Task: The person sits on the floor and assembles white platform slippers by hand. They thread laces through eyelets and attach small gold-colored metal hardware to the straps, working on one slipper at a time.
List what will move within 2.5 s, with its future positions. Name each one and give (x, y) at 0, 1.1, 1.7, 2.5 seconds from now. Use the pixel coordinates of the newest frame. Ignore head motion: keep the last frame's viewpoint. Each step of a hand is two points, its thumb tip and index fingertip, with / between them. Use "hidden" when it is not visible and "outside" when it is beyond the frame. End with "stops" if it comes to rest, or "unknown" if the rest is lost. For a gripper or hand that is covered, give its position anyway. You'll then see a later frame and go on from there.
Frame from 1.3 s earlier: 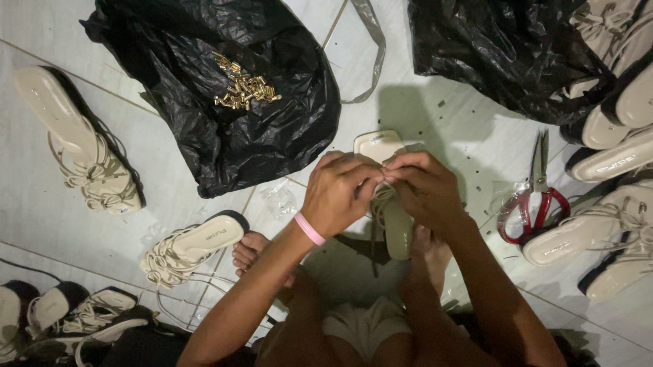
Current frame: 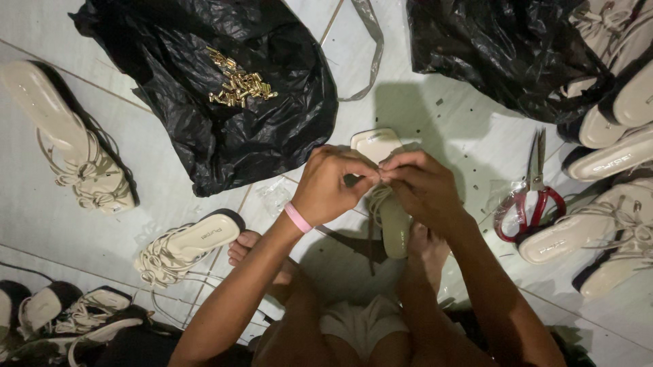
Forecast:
thin cream slipper lace: (379, 183) (382, 181) (381, 177) (371, 172)
left hand: (372, 180)/(376, 178) (373, 183)/(374, 177) (374, 183)/(373, 172) (256, 104)/(259, 88)

